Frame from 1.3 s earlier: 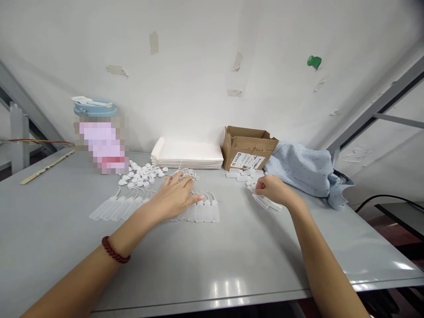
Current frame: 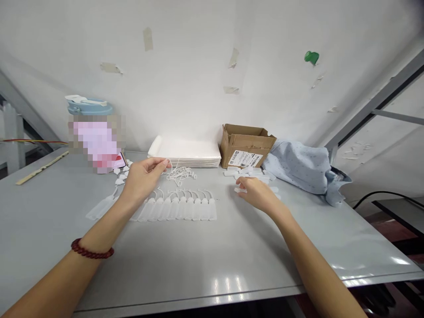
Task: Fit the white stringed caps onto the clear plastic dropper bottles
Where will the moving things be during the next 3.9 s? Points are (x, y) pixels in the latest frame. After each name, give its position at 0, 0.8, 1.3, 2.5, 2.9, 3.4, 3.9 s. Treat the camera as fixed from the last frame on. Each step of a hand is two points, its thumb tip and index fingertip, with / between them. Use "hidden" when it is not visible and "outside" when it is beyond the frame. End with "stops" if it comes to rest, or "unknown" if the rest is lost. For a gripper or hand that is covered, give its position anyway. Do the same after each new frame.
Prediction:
clear plastic dropper bottle: (240, 189) (206, 193) (205, 196) (205, 199) (208, 200) (214, 196) (216, 199)
white stringed cap: (170, 164) (192, 190) (194, 195) (200, 190) (201, 191) (212, 182) (214, 184)
left hand: (170, 161)/(171, 166) (201, 188)/(200, 196) (202, 190)/(199, 200) (206, 192)/(209, 195) (207, 192)/(213, 193) (216, 213)/(216, 183) (217, 212)/(218, 188)
right hand: (242, 192)/(237, 186) (208, 198)/(203, 188) (207, 201)/(202, 193) (203, 204)/(209, 188) (208, 201)/(200, 188) (210, 193)/(214, 190) (211, 194)/(216, 193)

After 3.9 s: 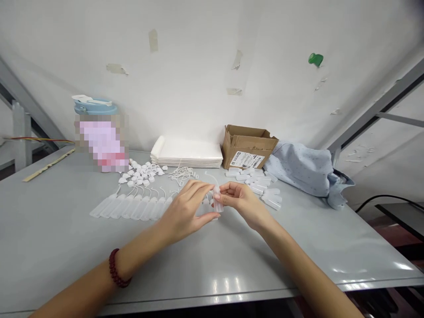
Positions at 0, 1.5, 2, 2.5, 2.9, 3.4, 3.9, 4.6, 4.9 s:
clear plastic dropper bottle: (217, 201) (220, 209) stops
clear plastic dropper bottle: (272, 203) (272, 203) (272, 203) (272, 203) (272, 203) (272, 200) (261, 205) (217, 199) (218, 196)
white stringed cap: (215, 185) (219, 198) stops
white stringed cap: hidden hidden hidden hidden (181, 180) (184, 168) (172, 161) (212, 190) (218, 186)
left hand: (218, 213)/(220, 190) (220, 218)/(221, 204) (222, 218)/(221, 204) (202, 175)/(200, 170) (182, 181)/(181, 185) (186, 169)/(183, 173) (175, 161)/(173, 163) (210, 194)/(215, 193) (212, 198)/(224, 190)
right hand: (213, 195)/(218, 194) (223, 209)/(222, 206) (224, 209)/(221, 204) (239, 194)/(238, 190) (281, 195)/(272, 191) (280, 207)/(278, 206) (258, 204)/(262, 206) (214, 203)/(215, 203) (217, 197)/(216, 184)

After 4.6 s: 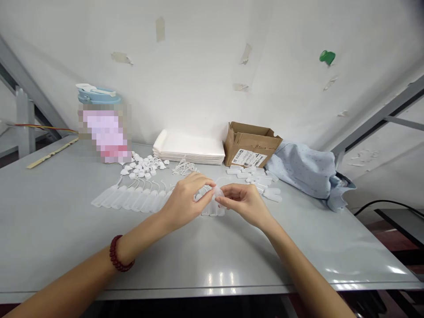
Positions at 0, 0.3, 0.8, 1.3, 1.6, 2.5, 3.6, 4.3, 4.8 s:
clear plastic dropper bottle: (218, 194) (219, 192) (221, 194) (231, 196) (232, 203) (229, 207) stops
white stringed cap: (213, 185) (219, 182) (220, 179) (229, 182) (230, 192) (228, 197) (225, 195) stops
left hand: (211, 189)/(216, 189) (213, 193)/(225, 186) (223, 207)/(224, 178) (228, 204)/(234, 186) (232, 212)/(234, 198) (230, 216)/(228, 204) (194, 172)/(199, 171) (192, 174)/(198, 172) (190, 175)/(197, 175)
right hand: (215, 199)/(215, 198) (218, 193)/(218, 180) (224, 190)/(215, 185) (234, 192)/(223, 192) (236, 199)/(234, 202) (233, 207)/(228, 202) (233, 222)/(227, 197) (232, 221)/(225, 197) (240, 206)/(237, 187)

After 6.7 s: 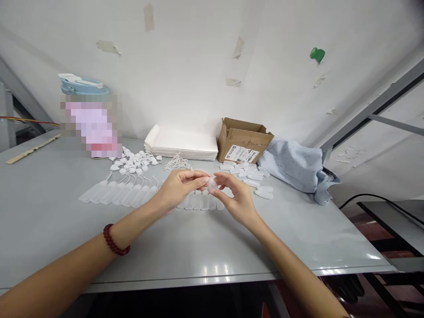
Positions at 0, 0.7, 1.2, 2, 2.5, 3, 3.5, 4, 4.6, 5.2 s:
clear plastic dropper bottle: (212, 185) (250, 161) (276, 163) (233, 178) (232, 185) (232, 189) (230, 195) (227, 197) (224, 195) (229, 200)
clear plastic dropper bottle: (264, 194) (264, 194) (272, 204) (292, 191) stops
white stringed cap: (205, 176) (251, 147) (280, 153) (233, 170) (232, 176) (232, 180) (228, 186) (225, 188) (222, 187) (225, 189)
left hand: (210, 180)/(212, 180) (207, 184)/(210, 184) (267, 210)/(267, 209) (237, 189)/(235, 177) (235, 192)/(234, 184) (237, 198)/(233, 186) (239, 205)/(229, 192) (235, 205)/(225, 194) (232, 193)/(223, 185) (176, 165)/(179, 167)
right hand: (211, 190)/(213, 176) (249, 166)/(253, 157) (275, 164)/(278, 159) (233, 180)/(237, 179) (233, 180)/(237, 181) (231, 184)/(235, 185) (232, 189)/(234, 194) (230, 195)/(230, 194) (228, 196)/(230, 193) (235, 212)/(229, 194)

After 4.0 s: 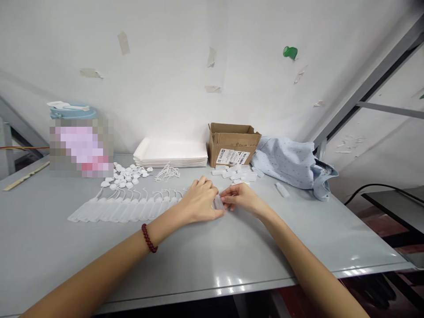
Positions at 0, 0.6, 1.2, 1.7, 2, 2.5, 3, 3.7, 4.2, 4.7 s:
white stringed cap: hidden hidden hidden hidden (173, 170) (162, 164) (156, 163) (161, 162) (161, 163) (162, 170)
left hand: (225, 211)/(216, 199) (220, 199)/(212, 190) (163, 175)/(167, 177) (170, 176)/(171, 174) (171, 171)/(171, 177) (160, 161)/(162, 164) (155, 157)/(156, 160) (157, 156)/(158, 159) (158, 158)/(159, 161) (165, 166)/(165, 165)
right hand: (220, 201)/(221, 200) (218, 202)/(220, 198) (224, 218)/(219, 199) (222, 218)/(217, 195) (220, 220)/(216, 195) (222, 221)/(217, 196) (219, 219)/(215, 197) (216, 221)/(213, 194) (217, 221)/(213, 195) (234, 188)/(235, 179)

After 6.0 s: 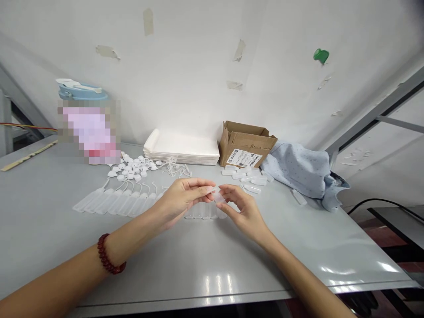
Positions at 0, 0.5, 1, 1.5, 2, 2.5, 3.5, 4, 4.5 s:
clear plastic dropper bottle: (217, 195) (218, 195) (218, 200) (232, 194) (231, 206) (229, 208) (246, 200) (230, 194) (225, 201)
white stringed cap: (209, 188) (209, 186) (216, 190) (231, 183) (228, 194) (225, 195) (239, 193) (226, 183) (222, 184)
left hand: (214, 187)/(216, 186) (215, 188)/(217, 190) (221, 195)/(220, 199) (214, 196)/(219, 193) (211, 193)/(215, 191) (210, 191)/(215, 190) (210, 193)/(214, 193) (221, 205)/(222, 189) (226, 213)/(231, 196)
right hand: (218, 203)/(218, 190) (219, 203)/(219, 190) (217, 207)/(215, 190) (230, 194)/(231, 189) (229, 201)/(233, 207) (227, 202)/(227, 208) (247, 207)/(242, 198) (232, 199)/(231, 187) (223, 205)/(226, 195)

